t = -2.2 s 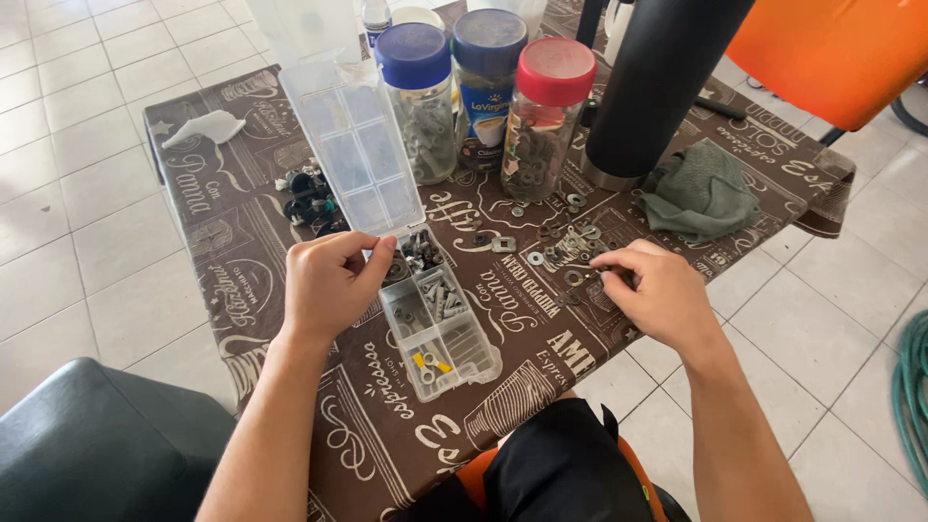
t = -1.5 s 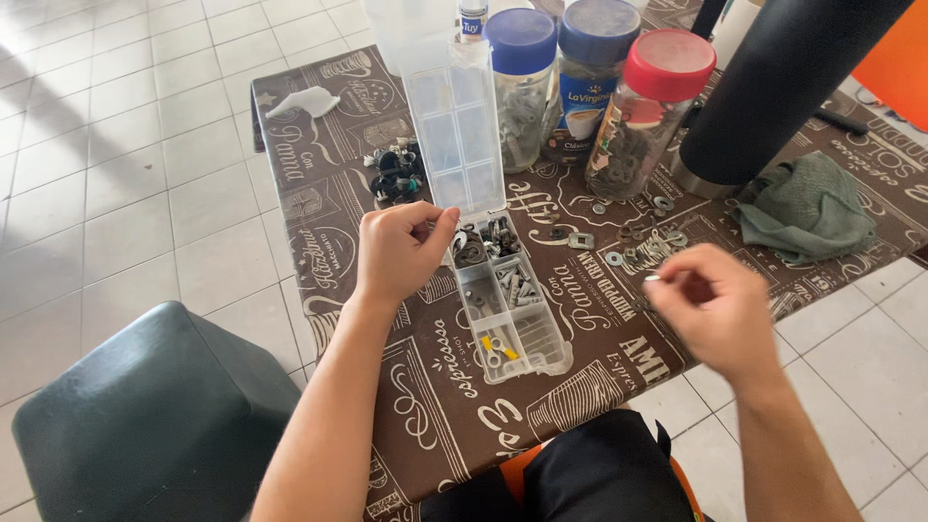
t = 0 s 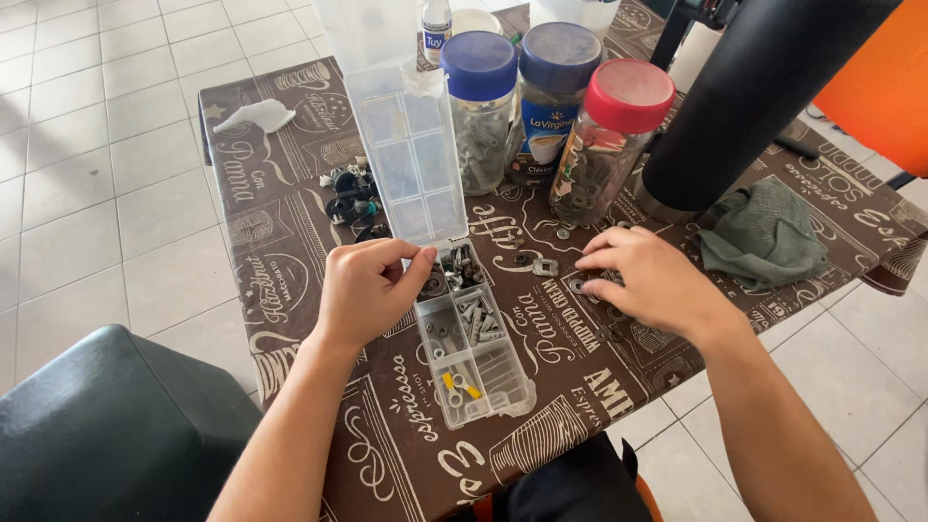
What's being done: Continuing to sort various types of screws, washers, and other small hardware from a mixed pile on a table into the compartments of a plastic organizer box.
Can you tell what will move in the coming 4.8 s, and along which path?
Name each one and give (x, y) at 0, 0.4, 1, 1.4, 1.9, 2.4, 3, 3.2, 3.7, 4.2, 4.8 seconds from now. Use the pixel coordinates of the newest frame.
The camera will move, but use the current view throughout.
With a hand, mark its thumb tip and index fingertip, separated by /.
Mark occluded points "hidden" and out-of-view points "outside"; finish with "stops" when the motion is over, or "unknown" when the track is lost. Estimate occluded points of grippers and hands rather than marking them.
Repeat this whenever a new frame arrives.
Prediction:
flat steel washer: (576, 284) (576, 285) (495, 280) (467, 263) (456, 265) (416, 252) (418, 254) hidden hidden hidden hidden
left hand: (426, 253)/(423, 266) (425, 253)/(421, 267) (476, 288)/(464, 252) (441, 255)/(441, 254) (451, 263)/(456, 265) (408, 253)/(411, 248) (410, 257)/(415, 256) (406, 258)/(418, 252) (405, 267)/(408, 271) (400, 267)/(405, 271) (431, 279)/(445, 278)
right hand: (586, 283)/(580, 271) (585, 290)/(579, 280) (503, 285)/(495, 280) (471, 261)/(471, 260) (463, 268)/(460, 268) (487, 254)/(483, 256) (487, 257)/(483, 262) (487, 259)/(483, 264) (489, 256)/(487, 259) (491, 255)/(488, 258) (654, 260)/(651, 253)

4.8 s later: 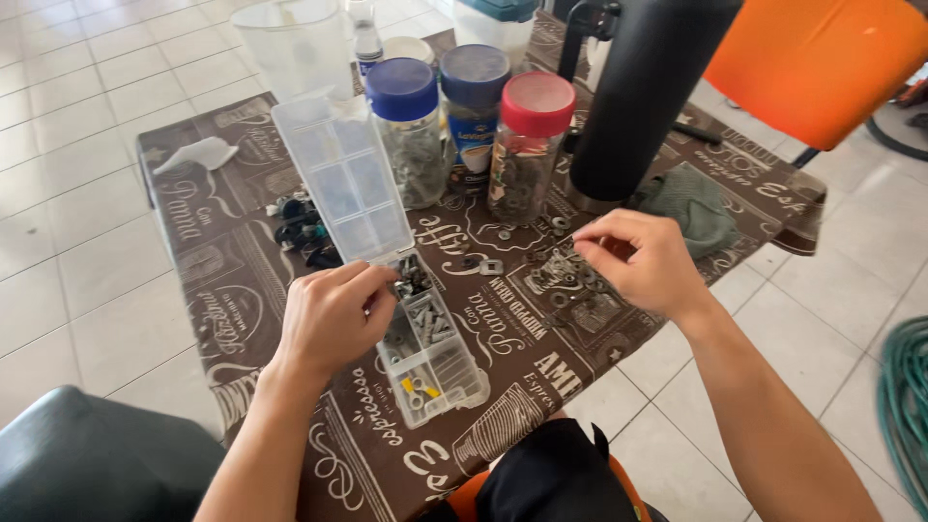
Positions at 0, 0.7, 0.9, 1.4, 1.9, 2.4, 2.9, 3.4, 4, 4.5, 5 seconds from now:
small gray washer: hidden hidden (571, 254) (461, 266) (406, 246) hidden hidden hidden hidden hidden hidden
dark metal washer: hidden hidden hidden hidden hidden hidden (528, 261) (452, 278) (376, 284) hidden hidden
left hand: (379, 290)/(392, 288) (399, 298)/(412, 301) (392, 289)/(404, 289) (365, 273)/(379, 266) (363, 272)/(379, 259) (375, 273)/(386, 264) (378, 275)/(388, 268) (353, 264)/(355, 243) (352, 258)/(355, 245) (356, 259)/(362, 254) (377, 270)/(375, 271)
right hand: (580, 247)/(577, 241) (580, 254)/(572, 244) (575, 255)/(572, 252) (465, 268)/(458, 267) (417, 245)/(409, 245) (521, 234)/(515, 232) (530, 260)/(527, 258) (457, 276)/(449, 280) (383, 282)/(380, 285) (401, 279)/(389, 280) (561, 244)/(556, 237)

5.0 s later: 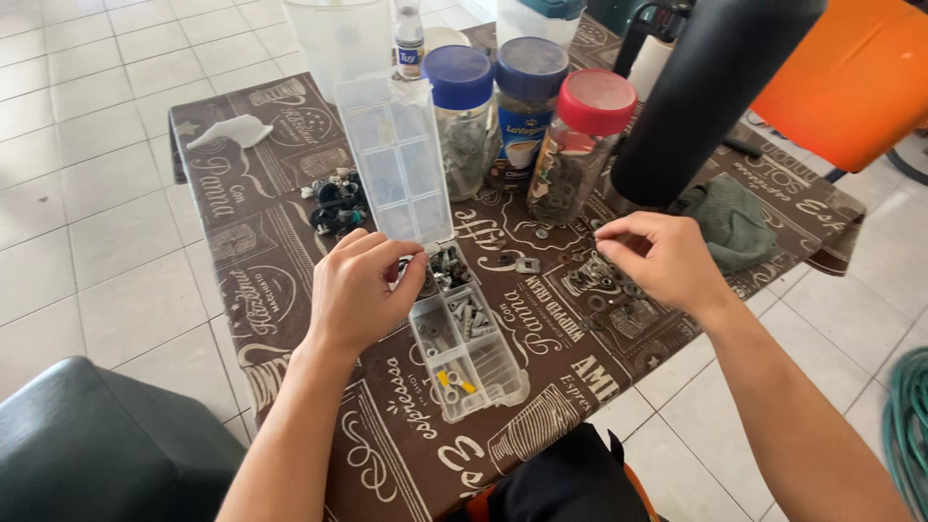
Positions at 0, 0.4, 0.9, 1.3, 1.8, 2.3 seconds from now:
small dark metal fastener: hidden hidden (581, 250) (526, 297) (520, 300) (455, 262)
left hand: (419, 259)/(417, 261) (435, 265)/(434, 272) (430, 264)/(430, 271) (521, 321)/(527, 294) (508, 299)/(513, 302) (444, 262)/(451, 260)
right hand: (603, 246)/(598, 238) (592, 256)/(584, 252) (586, 252)/(584, 248) (532, 306)/(523, 305) (521, 308)/(532, 282) (574, 318)/(572, 303)

